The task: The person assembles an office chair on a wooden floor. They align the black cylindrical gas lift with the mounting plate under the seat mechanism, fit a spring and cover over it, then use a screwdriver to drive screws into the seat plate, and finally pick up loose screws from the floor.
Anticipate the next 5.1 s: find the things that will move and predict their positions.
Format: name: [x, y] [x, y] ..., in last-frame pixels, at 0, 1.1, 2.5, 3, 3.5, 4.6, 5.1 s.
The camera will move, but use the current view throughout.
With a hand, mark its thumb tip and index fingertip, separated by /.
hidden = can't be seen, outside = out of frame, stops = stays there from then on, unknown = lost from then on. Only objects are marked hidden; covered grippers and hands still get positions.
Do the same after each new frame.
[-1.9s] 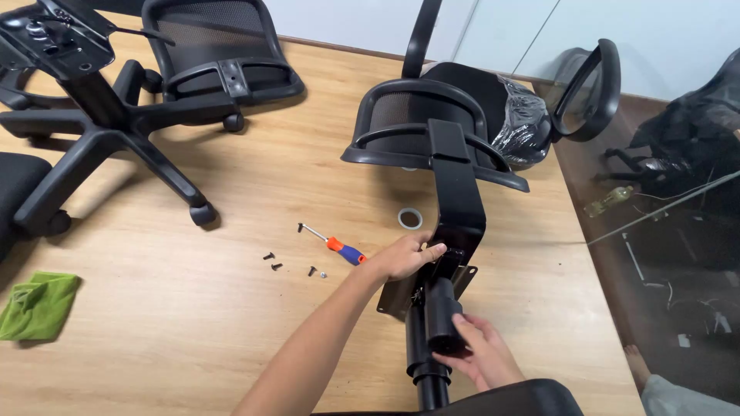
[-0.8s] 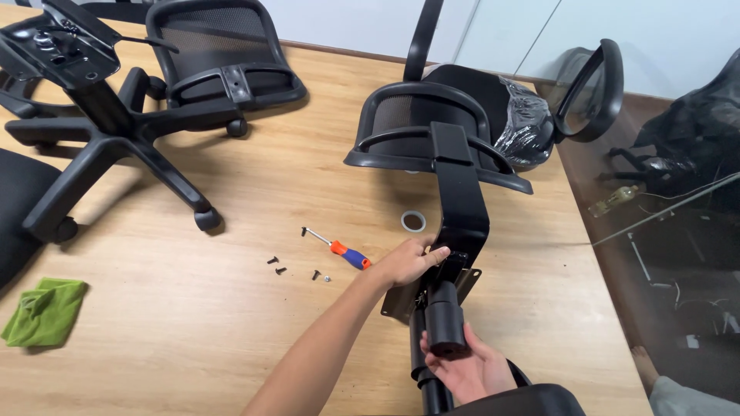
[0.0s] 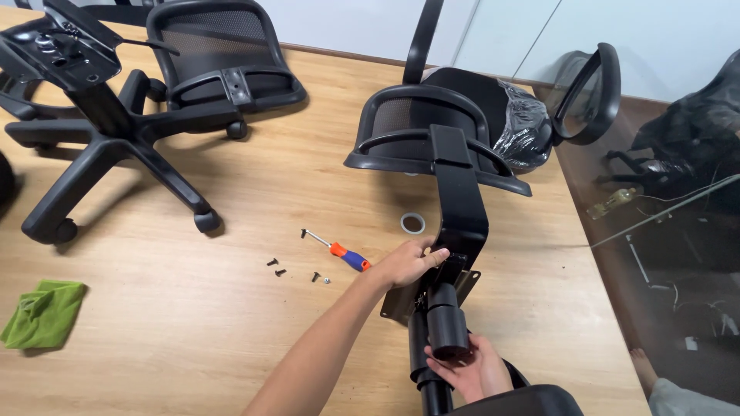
left hand: [446, 252]/[443, 247] [444, 251]/[443, 244] [445, 251]/[443, 246] [444, 250]/[443, 244] [447, 250]/[443, 245] [445, 252]/[443, 253] [451, 279]/[437, 274]
right hand: [474, 328]/[445, 333] [480, 323]/[460, 321] [465, 329]/[455, 315] [459, 329]/[461, 318] [461, 324]/[452, 324] [476, 327]/[450, 317] [469, 324]/[446, 328]

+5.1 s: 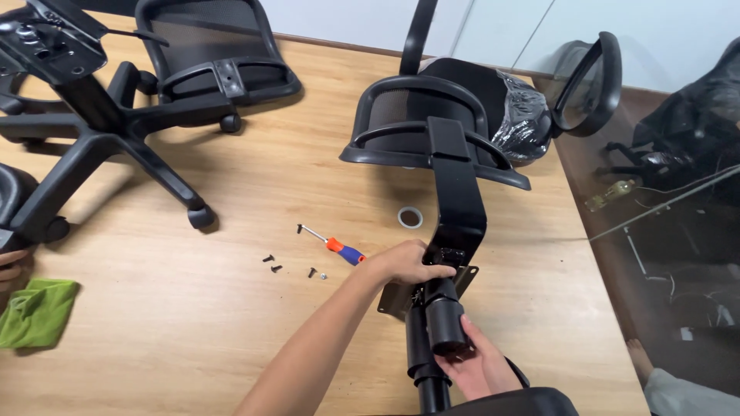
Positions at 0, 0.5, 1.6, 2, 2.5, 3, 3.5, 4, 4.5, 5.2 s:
right hand: [469, 320]/[445, 324] [461, 317]/[460, 325] [475, 323]/[454, 325] [475, 333]/[467, 324] [449, 329]/[467, 315] [448, 325]/[468, 315] [470, 360]/[456, 315] [449, 362]/[448, 334] [444, 363]/[437, 322] [445, 347]/[443, 309]

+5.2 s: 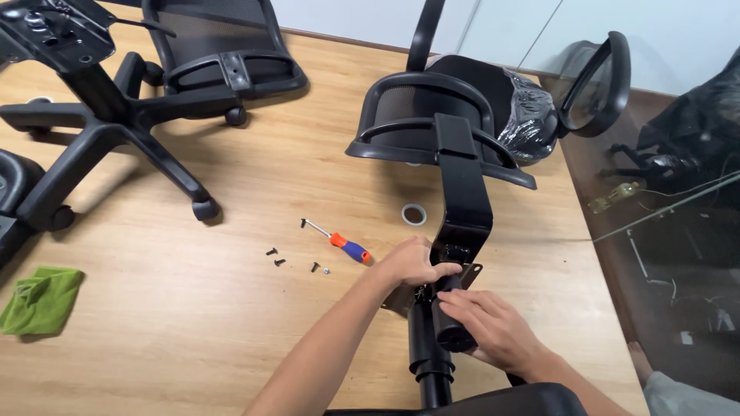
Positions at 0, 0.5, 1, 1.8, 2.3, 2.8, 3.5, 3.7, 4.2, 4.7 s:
right hand: [447, 343]/[447, 304] [470, 339]/[434, 310] [459, 326]/[444, 304] [431, 325]/[432, 312] [448, 355]/[452, 311] [478, 345]/[439, 336] [468, 342]/[438, 330] [465, 344]/[435, 335] [442, 339]/[462, 306] [460, 358]/[441, 317]

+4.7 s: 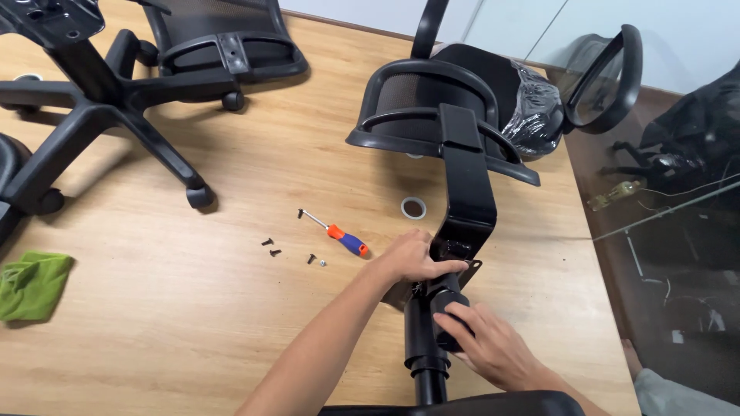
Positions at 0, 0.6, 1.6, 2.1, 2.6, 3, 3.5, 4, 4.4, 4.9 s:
black cylindrical tension knob: [452, 320] [450, 319] [448, 320] [448, 319] [449, 317] [447, 320] [448, 321] [448, 337] [466, 356] [503, 299]
right hand: [457, 357]/[440, 316] [429, 331]/[453, 306] [445, 304]/[431, 314] [438, 303]/[429, 312] [458, 296]/[425, 303] [459, 294]/[437, 305] [464, 302]/[439, 314] [448, 341]/[440, 315] [471, 369]/[451, 333] [498, 304]/[500, 275]

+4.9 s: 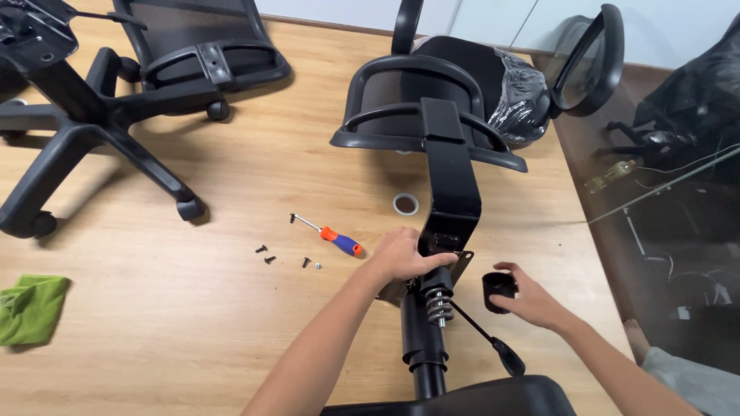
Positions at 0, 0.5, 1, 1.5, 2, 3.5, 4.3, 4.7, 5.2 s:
black cylindrical tension knob: [499, 292] [504, 303] [496, 296] [519, 315] hidden [523, 313] stops
round metal washer: hidden hidden hidden [489, 293] [480, 300] [449, 319] stops
left hand: [453, 262]/[415, 254] [453, 266]/[423, 260] [452, 266]/[419, 259] [451, 266]/[417, 258] [451, 266]/[429, 253] [452, 268]/[419, 263] [417, 289]/[430, 266] [422, 300]/[429, 264] [423, 297]/[426, 265]
right hand: [493, 298]/[495, 268] [490, 313]/[499, 300] [485, 311]/[490, 282] [504, 319]/[509, 290] [483, 298]/[488, 294] [454, 319]/[456, 318] [459, 312]/[463, 314] [457, 316]/[462, 315] [455, 320]/[459, 308]

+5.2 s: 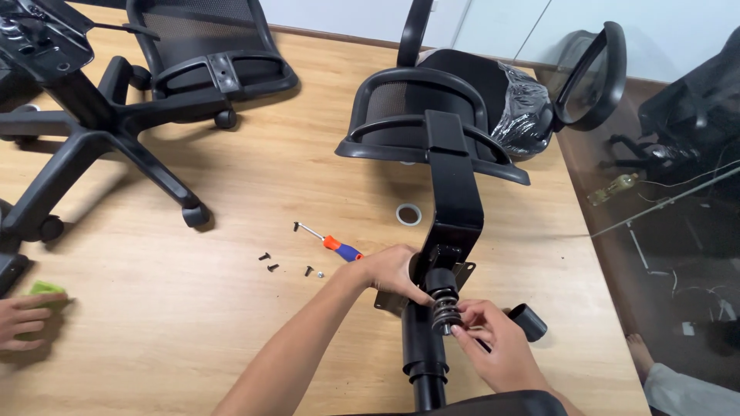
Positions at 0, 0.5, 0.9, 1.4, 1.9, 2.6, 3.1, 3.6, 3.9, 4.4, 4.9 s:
black cylindrical tension knob: [527, 322] [527, 322] [527, 322] [527, 322] [522, 307] [469, 365] [448, 357] [446, 335] [444, 328] stops
right hand: [457, 329]/[462, 317] [450, 342]/[454, 321] [448, 342]/[450, 316] [521, 308]/[522, 287] [513, 308]/[524, 287] [476, 361]/[460, 350] [453, 359]/[445, 352] [452, 328]/[448, 336] [453, 315]/[443, 330] [450, 308]/[437, 336] [454, 306]/[443, 336]

